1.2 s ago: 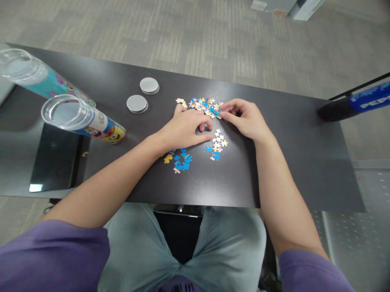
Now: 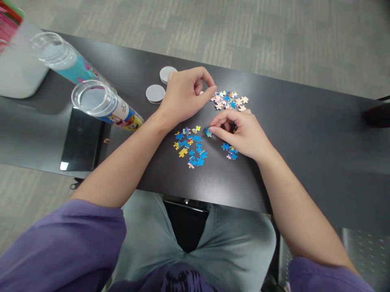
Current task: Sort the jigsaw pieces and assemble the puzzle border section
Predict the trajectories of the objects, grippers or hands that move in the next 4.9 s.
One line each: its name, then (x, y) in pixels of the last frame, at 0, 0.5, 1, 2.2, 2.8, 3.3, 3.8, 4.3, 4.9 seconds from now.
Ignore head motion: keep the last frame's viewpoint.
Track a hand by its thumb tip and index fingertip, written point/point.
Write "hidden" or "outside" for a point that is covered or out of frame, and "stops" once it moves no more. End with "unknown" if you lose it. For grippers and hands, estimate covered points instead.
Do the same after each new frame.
light blue jigsaw piece: (208, 132) (205, 138) (204, 142) stops
yellow jigsaw piece: (202, 93) (202, 93) (200, 93) (206, 99) (203, 98) (204, 98) (204, 100) (204, 97) (209, 113)
yellow patterned jigsaw piece: hidden hidden (228, 108) (224, 125) (228, 130) stops
left hand: (213, 89)/(209, 93) (205, 84)/(202, 86) (204, 98)/(202, 91) (208, 97)/(200, 95) (206, 103)/(200, 98) (205, 103)/(201, 101) (202, 105)/(205, 101) (204, 104)/(200, 101) (213, 109)/(213, 102)
right hand: (208, 129)/(211, 128) (206, 136)/(212, 135) (223, 112)/(231, 117) (227, 121)/(230, 121) (225, 127)/(230, 121) (228, 116)/(231, 116) stops

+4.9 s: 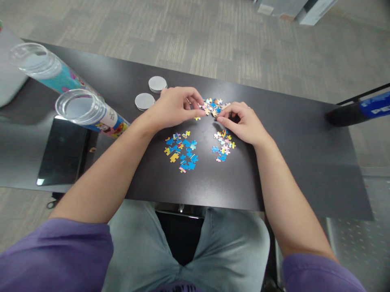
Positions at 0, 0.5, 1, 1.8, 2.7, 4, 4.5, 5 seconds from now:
yellow jigsaw piece: (197, 118) (197, 130) (189, 148) stops
blue jigsaw piece: hidden hidden (188, 100) (195, 112) (184, 141) hidden hidden hidden
left hand: (201, 115)/(201, 108) (199, 129)/(200, 112) (197, 106)/(195, 100) (191, 111)/(192, 108) (205, 114)/(205, 110) (202, 116)/(208, 109) (203, 120)/(214, 109) (207, 124)/(216, 118)
right hand: (216, 120)/(218, 121) (214, 115)/(220, 117) (216, 113)/(221, 114) (216, 115)/(220, 116) (214, 114)/(219, 113) (216, 119)/(217, 107) (218, 118)/(218, 112) (222, 117)/(219, 115)

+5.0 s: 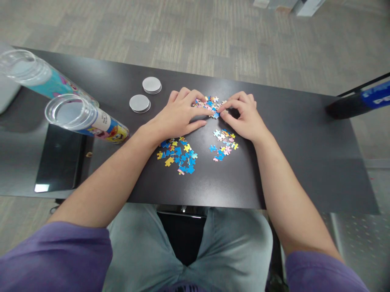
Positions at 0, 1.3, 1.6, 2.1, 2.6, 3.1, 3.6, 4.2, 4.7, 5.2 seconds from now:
sky blue jigsaw piece: (215, 115) (210, 122) (210, 124) (211, 134) (211, 135) (211, 135) (211, 135) (211, 135) hidden hidden
light blue jigsaw piece: hidden hidden (211, 118) (207, 126) (206, 125) (203, 129) (213, 135) (214, 136) hidden hidden
blue jigsaw piece: hidden hidden hidden hidden (213, 114) (213, 114) (213, 114) (221, 120) (193, 140) (193, 140)
left hand: (204, 123)/(212, 117) (205, 122)/(213, 116) (206, 126)/(210, 124) (207, 133)/(209, 131) (205, 126)/(204, 126) (203, 126)/(199, 124) (213, 129)/(205, 129) (202, 109)/(200, 111) (203, 111)/(205, 108) (206, 114)/(207, 117)
right hand: (219, 115)/(216, 113) (207, 127)/(214, 110) (211, 120)/(216, 116) (214, 120)/(215, 117) (214, 119)/(215, 116) (221, 109)/(224, 108) (223, 117)/(225, 112) (222, 120)/(226, 119) (193, 137)/(205, 126) (216, 112)/(221, 112)

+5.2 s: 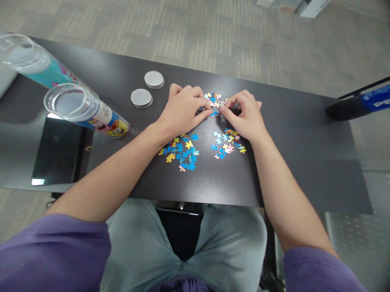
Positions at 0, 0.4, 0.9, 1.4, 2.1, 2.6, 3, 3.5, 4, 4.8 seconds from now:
blue and pink jigsaw piece: (214, 114) (214, 114) (214, 121) (222, 129) (222, 129) (222, 129) hidden hidden hidden hidden
multicolored jigsaw piece: hidden hidden hidden (206, 107) (209, 120) (209, 120) (210, 123) (214, 128) (216, 130) hidden
yellow patterned jigsaw piece: hidden hidden hidden (221, 107) (221, 111) (216, 121) (216, 124) (218, 125) (222, 128) (222, 128)
pink jigsaw piece: hidden hidden hidden hidden hidden hidden hidden (227, 101) (225, 103) (221, 119)
left hand: (208, 111)/(209, 115) (203, 119)/(197, 117) (193, 127)/(192, 115) (202, 107)/(204, 110) (202, 112)/(205, 116) (203, 116)/(206, 118) (204, 120)/(208, 123) (208, 124)/(214, 125) (211, 127)/(217, 126) (210, 120)/(214, 109)
right hand: (218, 109)/(223, 110) (217, 110)/(220, 110) (214, 109)/(215, 121) (223, 105)/(223, 104) (221, 113)/(222, 109) (222, 117)/(221, 116) (213, 121)/(221, 115) (228, 103)/(229, 103) (225, 106)/(222, 101) (221, 107)/(224, 118)

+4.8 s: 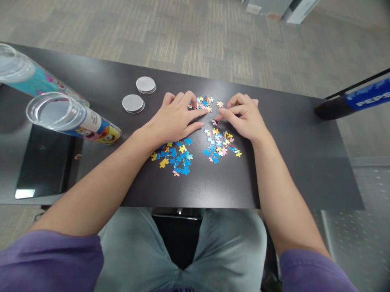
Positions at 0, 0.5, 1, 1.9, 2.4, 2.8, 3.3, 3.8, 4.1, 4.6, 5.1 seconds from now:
pink and orange jigsaw piece: (209, 109) (211, 116) (214, 116) (216, 115) (216, 115) (216, 115) hidden hidden hidden hidden hidden
yellow jigsaw piece: (220, 104) (220, 104) (220, 104) (220, 108) (220, 108) (204, 118) (203, 121) (184, 140) stops
left hand: (203, 123)/(207, 113) (203, 121)/(208, 112) (198, 112)/(202, 107) (196, 112)/(199, 106) (196, 112)/(198, 106) (197, 113)/(201, 106) (205, 122)/(202, 101) (192, 136)/(197, 102) (200, 121)/(206, 103) (201, 125)/(208, 116) (195, 117)/(201, 112)
right hand: (214, 110)/(217, 120) (214, 114)/(212, 108) (215, 117)/(216, 115) (222, 111)/(220, 108) (223, 108)/(223, 112) (211, 118)/(209, 116) (212, 123)/(216, 103) (200, 134)/(207, 103) (207, 129)/(211, 100) (207, 121)/(207, 109) (207, 124)/(207, 119)

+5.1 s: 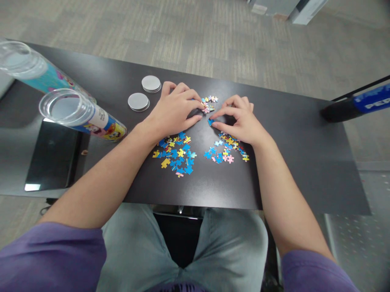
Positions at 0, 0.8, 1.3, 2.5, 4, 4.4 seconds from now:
pale pink jigsaw piece: (206, 109) (204, 117) (202, 120) (222, 145) stops
left hand: (199, 116)/(205, 111) (202, 114)/(202, 118) (196, 112)/(201, 121) (219, 154)/(221, 117) (208, 120)/(209, 114) (205, 114)/(207, 112)
right hand: (211, 124)/(210, 119) (204, 125)/(203, 126) (212, 118)/(209, 117) (215, 109)/(214, 108) (213, 115)/(209, 108) (211, 117)/(208, 109)

